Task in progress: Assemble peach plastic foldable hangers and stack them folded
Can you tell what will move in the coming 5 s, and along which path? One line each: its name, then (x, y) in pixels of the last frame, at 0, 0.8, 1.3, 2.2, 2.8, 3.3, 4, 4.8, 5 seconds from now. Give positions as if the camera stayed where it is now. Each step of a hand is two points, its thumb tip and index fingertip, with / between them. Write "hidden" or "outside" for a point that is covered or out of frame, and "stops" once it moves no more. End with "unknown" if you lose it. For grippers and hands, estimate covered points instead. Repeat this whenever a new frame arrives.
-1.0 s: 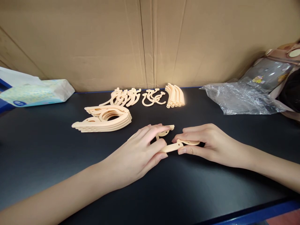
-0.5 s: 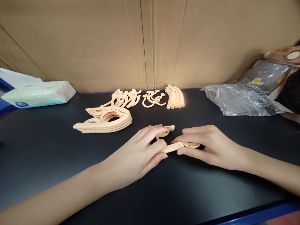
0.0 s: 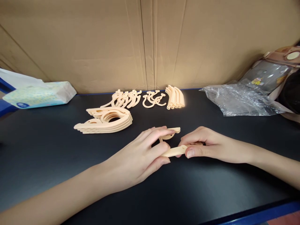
peach foldable hanger: (168, 145) (165, 140) (166, 142) stops
peach hanger end clip: (193, 144) (182, 136) (189, 143) (188, 144) (189, 147) (191, 146) (193, 147) stops
left hand: (165, 158)/(167, 157) (165, 150)/(164, 154) stops
right hand: (182, 156)/(189, 163) (183, 138)/(190, 149) (180, 151)/(192, 154) (181, 149)/(190, 149) (181, 148)/(191, 147) (181, 148)/(192, 149) stops

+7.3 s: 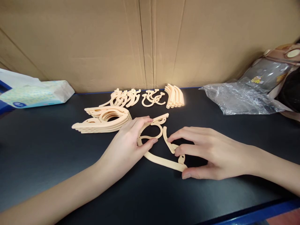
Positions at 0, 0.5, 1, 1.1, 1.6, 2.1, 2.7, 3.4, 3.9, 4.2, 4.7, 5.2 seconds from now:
peach foldable hanger: (158, 141) (159, 141) (159, 142) (159, 142) (160, 143) (161, 144) (161, 143) (166, 146) (174, 150) (169, 147) (168, 138) (166, 139)
peach hanger end clip: (172, 148) (169, 148) (168, 148) (168, 149) (168, 150) (173, 151) (173, 143) (173, 135) (161, 149) (160, 151) (158, 145) (155, 146)
left hand: (155, 137)/(154, 122) (157, 138)/(153, 125) (156, 138)/(153, 124) (156, 138)/(153, 125) (154, 134)/(155, 125) (152, 132)/(156, 128) (153, 133)/(158, 130) (151, 137)/(159, 128) (160, 158)/(169, 132) (165, 164)/(166, 127) (161, 149)/(164, 125) (162, 152)/(165, 125)
right hand: (183, 177)/(181, 162) (185, 166)/(178, 162) (187, 160)/(177, 161) (188, 161)/(178, 163) (189, 159)/(180, 165) (190, 158)/(182, 169) (184, 150)/(173, 152) (185, 130)/(176, 127) (180, 158)/(170, 139) (180, 151)/(169, 132) (181, 131)/(190, 138) (180, 135)/(188, 140)

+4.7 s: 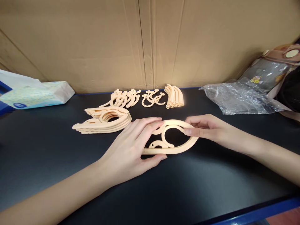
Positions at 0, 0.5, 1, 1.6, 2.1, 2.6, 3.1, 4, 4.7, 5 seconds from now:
peach foldable hanger: (168, 137) (166, 139) (160, 141) (99, 112) (102, 115) (103, 115) (103, 115) (99, 115) stops
peach hanger end clip: (157, 144) (155, 145) (151, 148) hidden hidden hidden hidden hidden hidden hidden
left hand: (161, 149)/(164, 125) (162, 151)/(165, 125) (159, 153)/(168, 123) (101, 118)/(103, 96) (102, 119)/(108, 98) (103, 118)/(107, 99) (104, 123)/(109, 100) (88, 125)/(89, 94) (95, 118)/(83, 76) (150, 161)/(161, 134)
right hand: (181, 131)/(190, 138) (180, 134)/(188, 140) (184, 125)/(188, 144) (182, 121)/(178, 136) (180, 124)/(178, 138) (180, 126)/(179, 139) (180, 128)/(179, 139) (181, 128)/(179, 140) (181, 130)/(178, 140) (184, 119)/(182, 127)

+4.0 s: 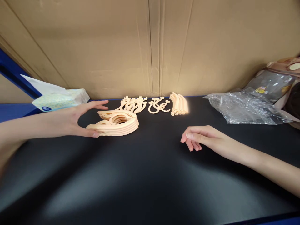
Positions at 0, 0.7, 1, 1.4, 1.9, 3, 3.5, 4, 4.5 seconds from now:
pair of curved peach hanger arms: hidden hidden hidden (183, 102) (184, 103) (174, 147) (173, 155) (176, 155) (178, 155)
left hand: (104, 127)/(105, 100) (111, 122)/(104, 86) (156, 163)/(167, 139) (154, 166)/(169, 144) (155, 168)/(167, 143) (152, 152)/(161, 146) (158, 162)/(160, 158) (157, 164)/(159, 159) (151, 153)/(160, 150)
right hand: (185, 134)/(183, 145) (185, 136)/(183, 146) (188, 126)/(186, 133) (185, 100)/(187, 97) (178, 100)/(184, 95) (179, 151)/(171, 150) (178, 157)/(166, 154) (177, 158)/(167, 153) (174, 140)/(168, 131)

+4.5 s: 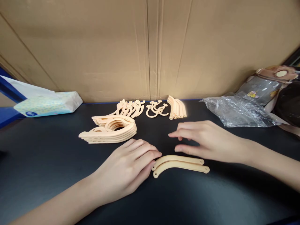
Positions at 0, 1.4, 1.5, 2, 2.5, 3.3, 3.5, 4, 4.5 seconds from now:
peach hanger end clip: hidden hidden hidden hidden hidden (124, 109) (124, 109) (135, 100) (152, 84)
peach hanger end clip: hidden hidden hidden hidden hidden (130, 109) (130, 109) (141, 98) (159, 80)
left hand: (153, 163)/(162, 158) (150, 155)/(159, 141) (150, 156)/(158, 144) (149, 156)/(157, 145) (136, 112)/(135, 106) (130, 111)/(123, 110) (130, 111)/(124, 109) unknown
right hand: (176, 148)/(169, 137) (163, 147)/(167, 149) (163, 148)/(166, 150) (164, 148)/(165, 149) (187, 138)/(188, 142) (191, 134)/(202, 141) (192, 135)/(202, 141) (190, 136)/(192, 140) (192, 130)/(190, 134)

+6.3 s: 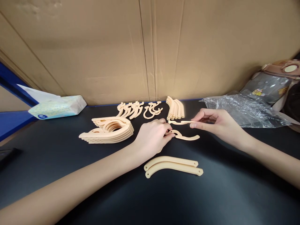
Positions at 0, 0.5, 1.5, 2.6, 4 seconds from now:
peach hanger hook: (150, 148) (150, 148) (150, 148) (150, 148) (152, 139)
peach hanger end clip: (182, 122) (183, 124) (182, 134) (181, 134) (179, 135)
left hand: (173, 133)/(170, 134) (173, 137)/(167, 127) (170, 138)/(170, 132) (171, 135)/(171, 132) (149, 143)/(148, 145)
right hand: (189, 126)/(194, 126) (190, 131)/(201, 130) (186, 139)/(188, 137) (186, 136)/(187, 135) (187, 134)/(187, 136)

